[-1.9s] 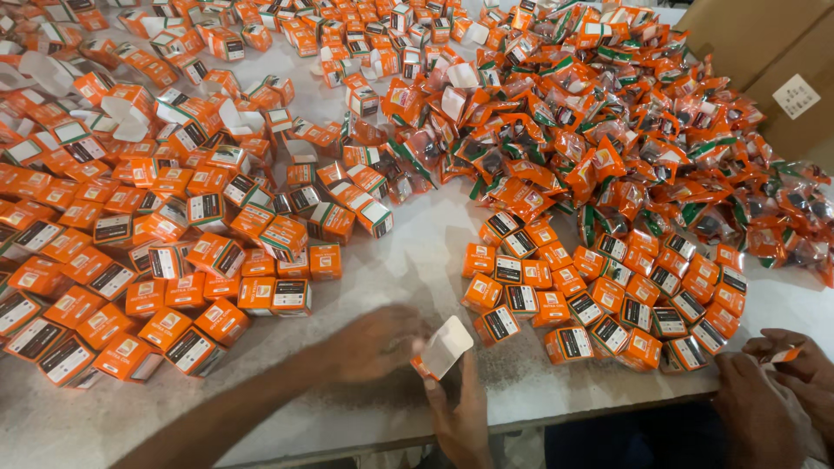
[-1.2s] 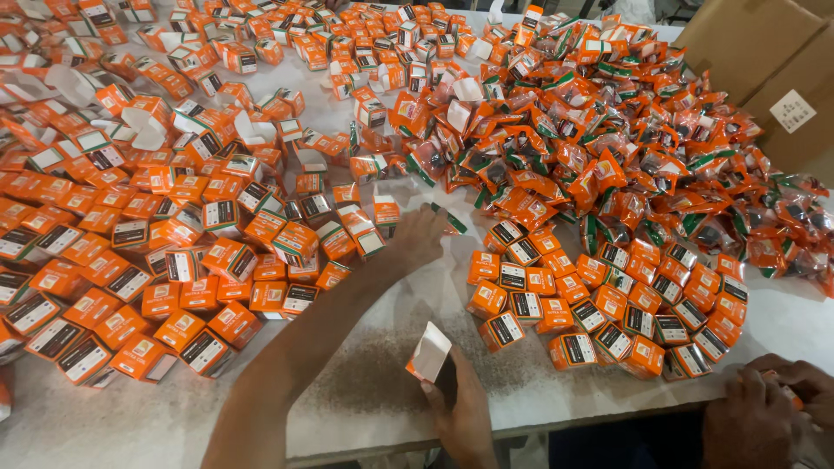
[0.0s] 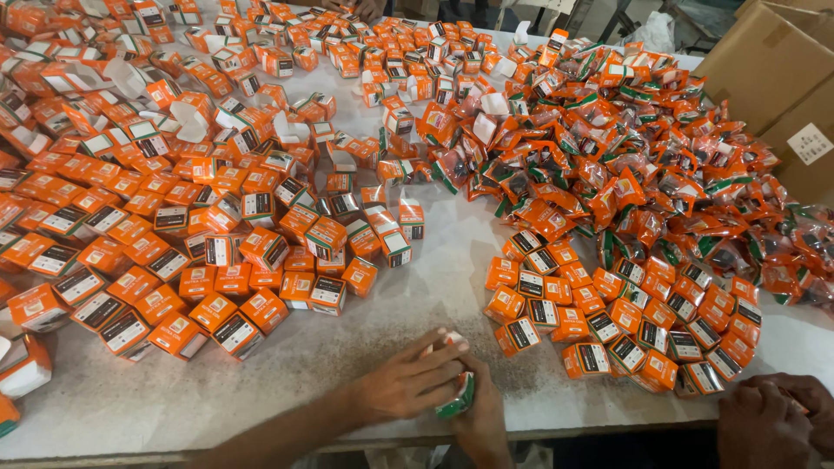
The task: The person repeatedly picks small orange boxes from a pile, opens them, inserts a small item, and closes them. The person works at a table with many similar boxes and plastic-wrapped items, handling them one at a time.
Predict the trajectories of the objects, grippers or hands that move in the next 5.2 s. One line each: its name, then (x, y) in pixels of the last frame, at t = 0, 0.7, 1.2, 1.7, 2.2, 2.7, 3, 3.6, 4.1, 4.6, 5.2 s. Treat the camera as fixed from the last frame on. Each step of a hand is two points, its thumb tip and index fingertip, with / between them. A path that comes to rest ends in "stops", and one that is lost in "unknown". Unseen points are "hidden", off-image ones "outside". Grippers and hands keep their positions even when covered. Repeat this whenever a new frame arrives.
small orange box: (451, 347) (444, 357) (437, 358) (436, 358) (436, 368) (443, 366) (446, 369) (437, 366) (344, 284) (311, 251) (311, 251)
orange and green plastic packet: (455, 393) (443, 371) hidden hidden hidden hidden hidden hidden hidden hidden hidden
left hand: (440, 398)/(457, 381) (432, 363)/(432, 343) (435, 362)/(428, 347) (433, 349)/(439, 352) (435, 390)/(444, 365) (431, 389)/(438, 374) (431, 385)/(437, 371) (406, 395)/(435, 387) (345, 303)/(359, 272) (392, 243)/(413, 214) (430, 380)/(450, 341)
right hand: (449, 394)/(462, 351) (433, 389)/(457, 354) (435, 386)/(448, 352) (443, 380)/(446, 349) (440, 382)/(465, 360) (439, 383)/(463, 364) (439, 385)/(463, 365) (438, 387)/(465, 365) (431, 390)/(468, 346) (424, 389)/(460, 347) (446, 381)/(468, 347)

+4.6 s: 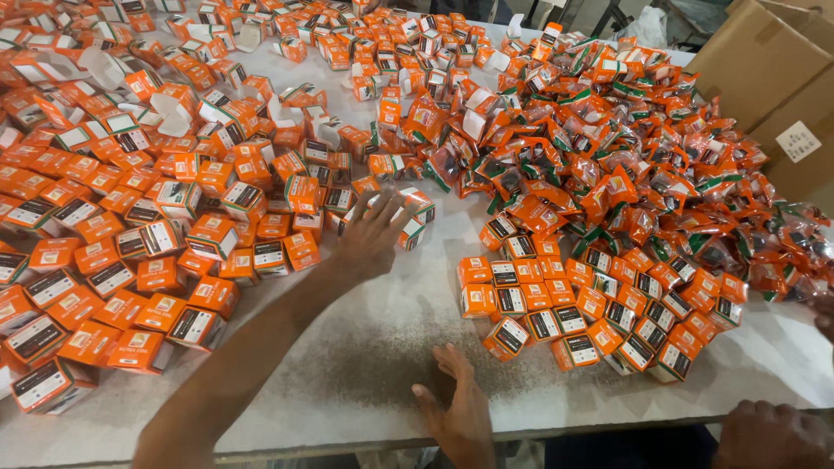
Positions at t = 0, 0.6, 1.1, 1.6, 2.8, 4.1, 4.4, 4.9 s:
small orange box: hidden (441, 367) (420, 368) (428, 385) (426, 364) stops
orange and green plastic packet: hidden hidden hidden hidden (433, 294) (430, 384) (433, 371) (425, 373)
left hand: (383, 240)/(404, 210) (421, 379)/(441, 340) (458, 215)/(476, 180) (514, 196)/(496, 169) (366, 239)/(364, 213) (416, 393)/(425, 370) (421, 385)/(432, 354) (427, 365)/(423, 347)
right hand: (415, 387)/(452, 345) (437, 379)/(460, 345) (419, 388)/(451, 354) (418, 399)/(450, 366) (417, 385)/(441, 350) (437, 395)/(439, 356) (419, 394)/(440, 353) (413, 394)/(437, 356)

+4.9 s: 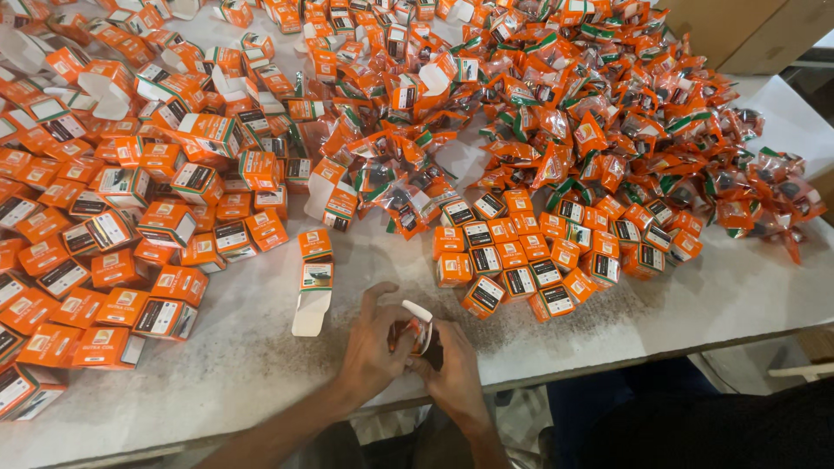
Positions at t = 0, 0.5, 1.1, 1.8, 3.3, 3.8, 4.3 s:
small orange box: (417, 331) (407, 332) (407, 329) (412, 333) (216, 281) stops
small orange box: (315, 280) (315, 280) (315, 280) (315, 280) (433, 344) (411, 337) (414, 331)
orange and green plastic packet: (409, 208) (409, 208) (409, 208) (409, 208) (409, 208) (411, 208) (413, 345)
left hand: (413, 331)/(407, 314) (405, 327)/(399, 318) (406, 321)/(411, 319) (405, 349)/(417, 330) (408, 336)/(432, 313) (405, 208)/(419, 188) (394, 358)/(407, 343)
right hand: (402, 359)/(422, 321) (403, 356)/(423, 321) (406, 354)/(414, 319) (403, 350)/(437, 330) (412, 357)/(442, 302) (399, 365)/(422, 320) (409, 359)/(419, 323)

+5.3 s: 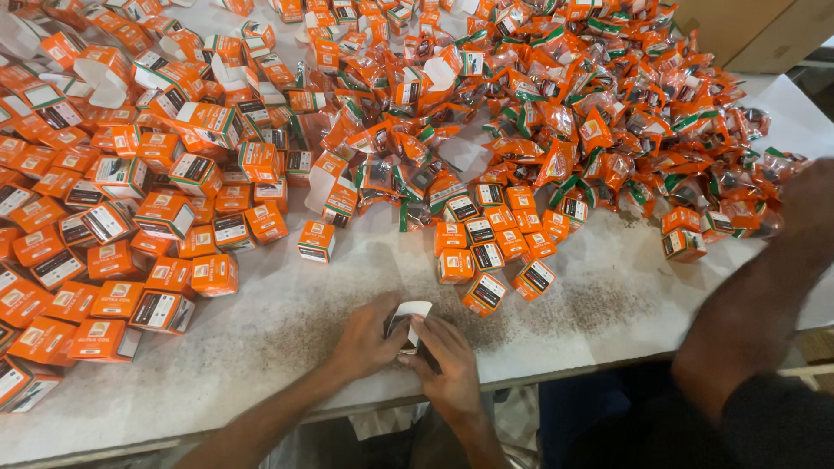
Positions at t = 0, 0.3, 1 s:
left hand: (406, 326)/(403, 313) (398, 324)/(406, 321) (404, 354)/(416, 325)
right hand: (401, 358)/(416, 318) (404, 357)/(412, 323) (405, 355)/(438, 331)

